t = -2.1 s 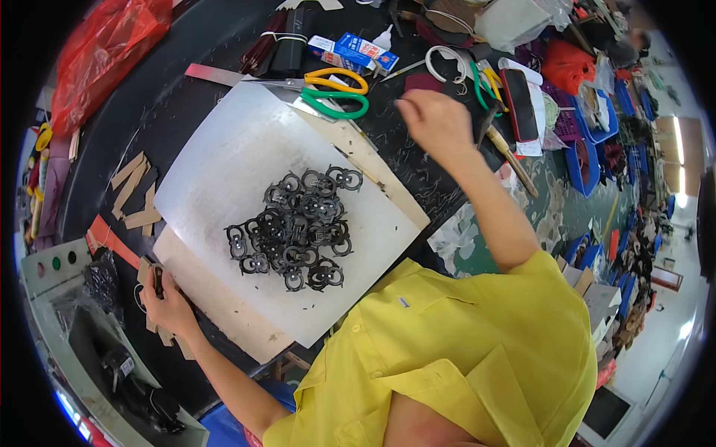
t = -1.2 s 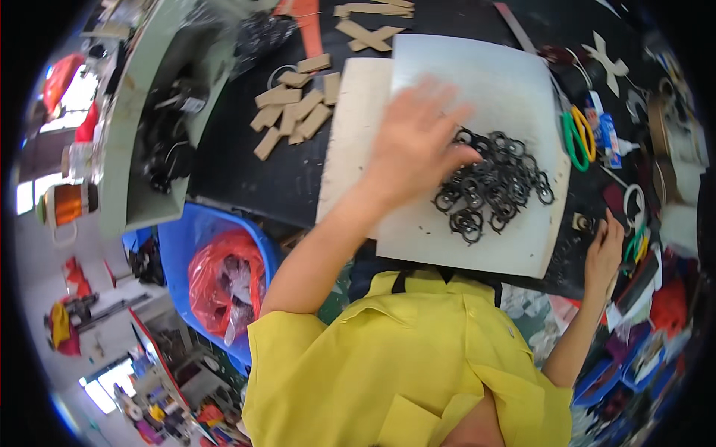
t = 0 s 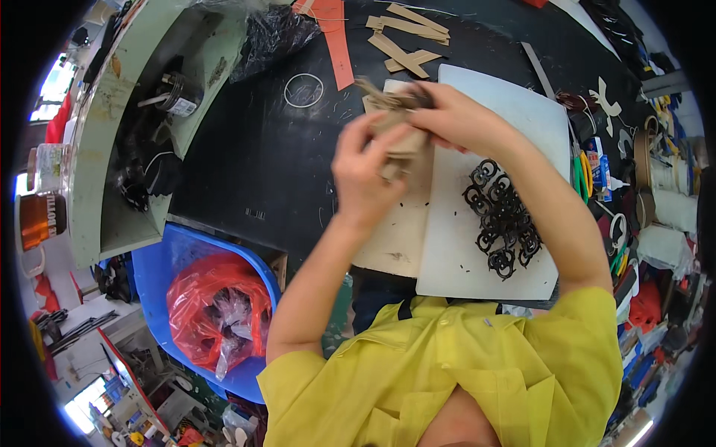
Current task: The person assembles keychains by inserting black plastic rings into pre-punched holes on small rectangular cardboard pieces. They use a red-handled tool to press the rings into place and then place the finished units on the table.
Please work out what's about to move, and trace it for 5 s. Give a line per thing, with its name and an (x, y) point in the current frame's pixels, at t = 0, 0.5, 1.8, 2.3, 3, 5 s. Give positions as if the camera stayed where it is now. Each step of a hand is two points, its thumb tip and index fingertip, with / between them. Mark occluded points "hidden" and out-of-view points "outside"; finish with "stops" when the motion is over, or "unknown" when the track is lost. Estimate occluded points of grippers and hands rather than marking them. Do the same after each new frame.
red-handled thread snips: (421, 96) hidden (549, 275) (517, 319) (535, 295) (515, 301)
bunch of tan punched strips: (397, 129) (493, 184) stops
tan punched strip: hidden (425, 211) (425, 211) (425, 211) (425, 211) (481, 261)
black double-ring buckle: hidden hidden (516, 267) (496, 289) (495, 289) (475, 283)
left hand: (399, 163)/(407, 127) (372, 122)/(355, 99) (511, 271)/(512, 254) (495, 282)/(494, 272) (493, 291)/(494, 272) (461, 252)/(467, 238)
right hand: (413, 119)/(400, 106) (552, 176)/(557, 144) (527, 274)/(526, 268) (505, 302)/(518, 292) (507, 295)/(510, 285) (483, 292)/(489, 284)

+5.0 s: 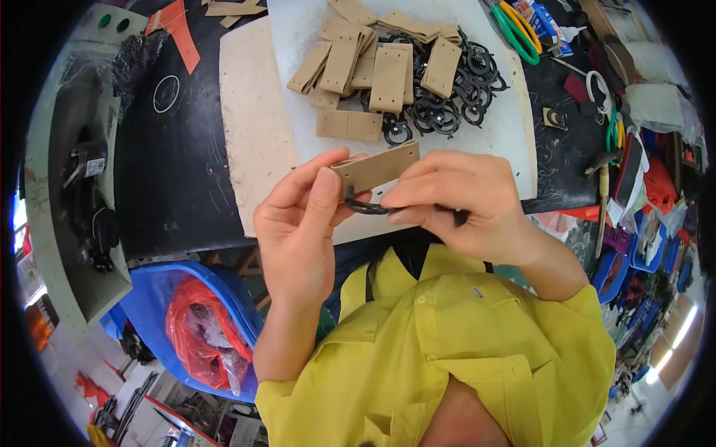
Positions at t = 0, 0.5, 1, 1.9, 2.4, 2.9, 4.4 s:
red-handled thread snips: (456, 213) (483, 203) (484, 221) (471, 238) (487, 202) (482, 198) (458, 200)
tan punched strip: (375, 170) (420, 192) (420, 202) (428, 185) (421, 204) (411, 198) (398, 222)
black double-ring buckle: (373, 206) (415, 212) (422, 217) (419, 197) (417, 186) (405, 181) hidden
left hand: (323, 169)/(338, 147) (381, 215)/(385, 186) (399, 214)/(400, 195) (392, 202)/(391, 164) (396, 215)/(392, 180) (419, 209)/(398, 171) (398, 210)/(398, 204)
right hand: (398, 215)/(391, 200) (426, 216)/(431, 204) (427, 222)/(444, 205) (445, 212)/(440, 194) (438, 198)/(436, 182) (433, 189)/(433, 178) (455, 208)/(459, 196)

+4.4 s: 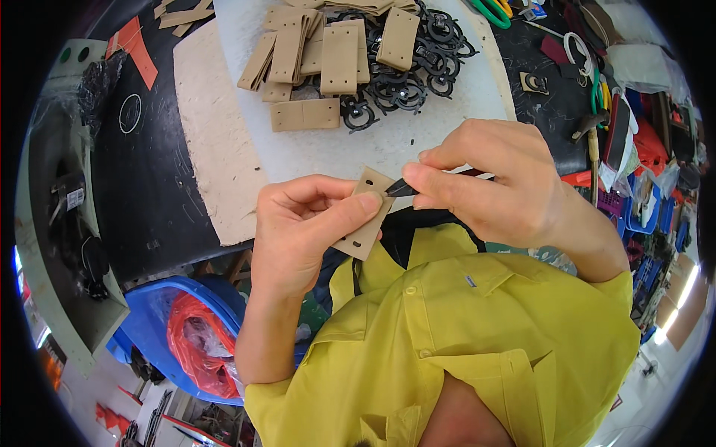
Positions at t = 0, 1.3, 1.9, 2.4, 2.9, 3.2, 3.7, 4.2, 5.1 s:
red-handled thread snips: (431, 181) hidden (421, 172) (422, 177) (412, 161) (396, 174) (410, 179) (558, 110) (538, 104)
tan punched strip: (367, 212) (396, 175) (353, 178) (341, 170) (343, 166) (362, 137) (375, 150) (498, 95) (540, 58)
black double-ring buckle: hidden hidden (352, 164) (342, 153) (334, 157) (346, 151) (365, 141) (435, 102) (540, 58)
left hand: (366, 199)/(367, 193) (380, 176)/(372, 166) (328, 179)/(328, 160) (316, 171)/(321, 162) (317, 180)/(311, 156) (313, 161)/(344, 146) (342, 179)/(342, 145) (432, 125)/(428, 98) (416, 116)/(428, 95)
right hand: (429, 190)/(431, 176) (417, 210)/(419, 200) (401, 177)/(400, 157) (433, 183)/(412, 163) (415, 174)/(410, 159) (406, 179)/(396, 156) (395, 176)/(403, 169) (521, 105)/(517, 93) (457, 18)/outside

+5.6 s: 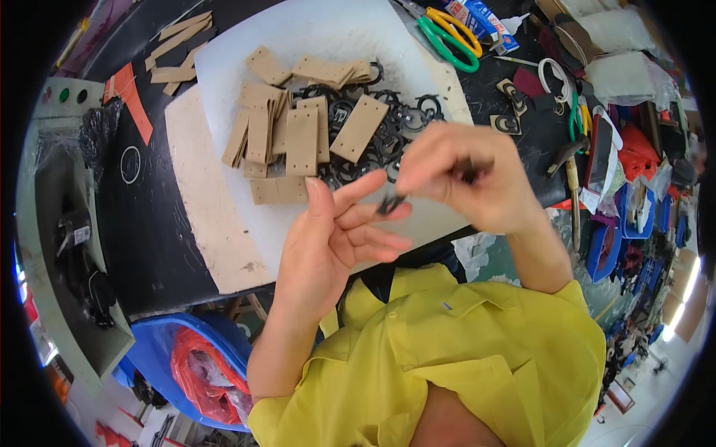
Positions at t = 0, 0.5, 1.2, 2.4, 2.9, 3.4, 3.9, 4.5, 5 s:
red-handled thread snips: (469, 170) (422, 185) (399, 273) (397, 279) (420, 243) (402, 228) (410, 272) (405, 255) (403, 241)
tan punched strip: (279, 190) (279, 190) (279, 190) (279, 190) (263, 210) (317, 249) (341, 263) (354, 260) (339, 245)
black double-ring buckle: (392, 202) (338, 217) (330, 241) (349, 219) (347, 245) (332, 261) (360, 273) (358, 267) (347, 254)
left hand: (339, 188)/(382, 182) (329, 225)/(311, 197) (319, 242)/(308, 220) (330, 234)/(314, 210) (257, 223)/(247, 206) (300, 281)/(296, 250) (320, 263)/(331, 248) (357, 285)/(340, 251) (343, 274)/(330, 224)
right hand: (414, 181)/(398, 163) (368, 216)/(368, 199) (367, 253)/(362, 236) (381, 237)/(368, 225) (366, 255)/(357, 238) (343, 261)/(342, 243) (363, 280)/(368, 258) (360, 275)/(370, 249) (360, 269)/(368, 254)

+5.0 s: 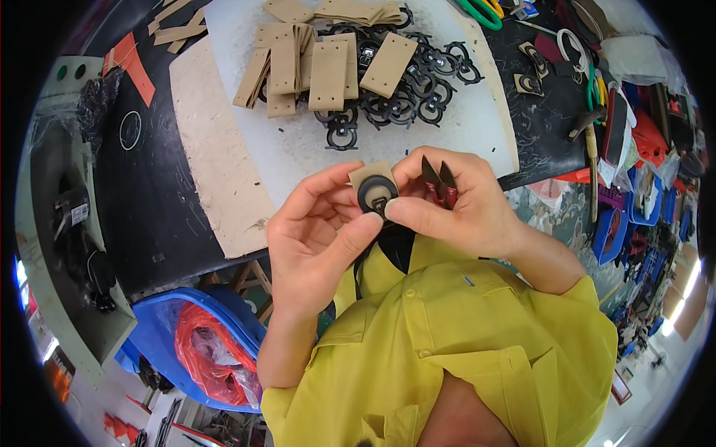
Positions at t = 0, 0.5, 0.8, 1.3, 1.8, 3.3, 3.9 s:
red-handled thread snips: (441, 183) (430, 162) (439, 167) (463, 183) (453, 188) (426, 181) (403, 206)
tan punched strip: (373, 184) (350, 172) (354, 162) (371, 190) (377, 196) (366, 214) (356, 197)
black double-ring buckle: (378, 199) (358, 187) (364, 172) (366, 171) (378, 173) hidden hidden
left hand: (374, 221)/(359, 165) (345, 195)/(330, 153) (362, 207)/(329, 155) (338, 214)/(332, 179) (360, 205)/(350, 175) (358, 197)/(360, 191) (350, 183)/(345, 174)
right hand: (393, 216)/(401, 200) (388, 192)/(386, 186) (388, 191)/(388, 177) (411, 185)/(403, 158) (403, 182)/(399, 163) (428, 190)/(418, 175) (415, 216)/(408, 191)

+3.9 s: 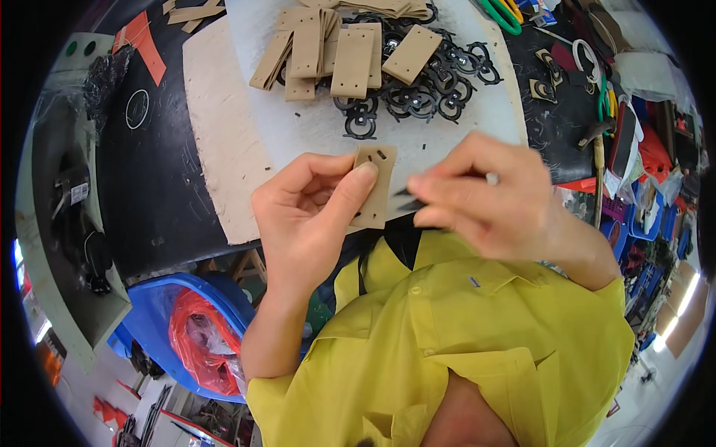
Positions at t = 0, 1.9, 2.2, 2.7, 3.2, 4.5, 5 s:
red-handled thread snips: (420, 200) (444, 181) (448, 157) (421, 183) (478, 144) (579, 108) (496, 155)
tan punched strip: (371, 188) (373, 171) (362, 157) (393, 151) (376, 171) hidden (537, 84)
black double-ring buckle: hidden (371, 154) (372, 156) (373, 157) (374, 159) hidden (538, 82)
black double-ring buckle: hidden hidden hidden hidden hidden (466, 59) (434, 140)
left hand: (366, 174)/(360, 164) (343, 175)/(351, 159) (335, 168)/(346, 144) (349, 167)/(384, 143) (355, 181)/(351, 140) (485, 58)/(483, 47) (411, 137)/(404, 113)
right hand: (429, 211)/(426, 185) (447, 187)/(440, 166) (440, 178)/(442, 144) (426, 189)/(417, 172) (433, 163)/(428, 173) (556, 88)/(552, 77) (471, 143)/(479, 129)

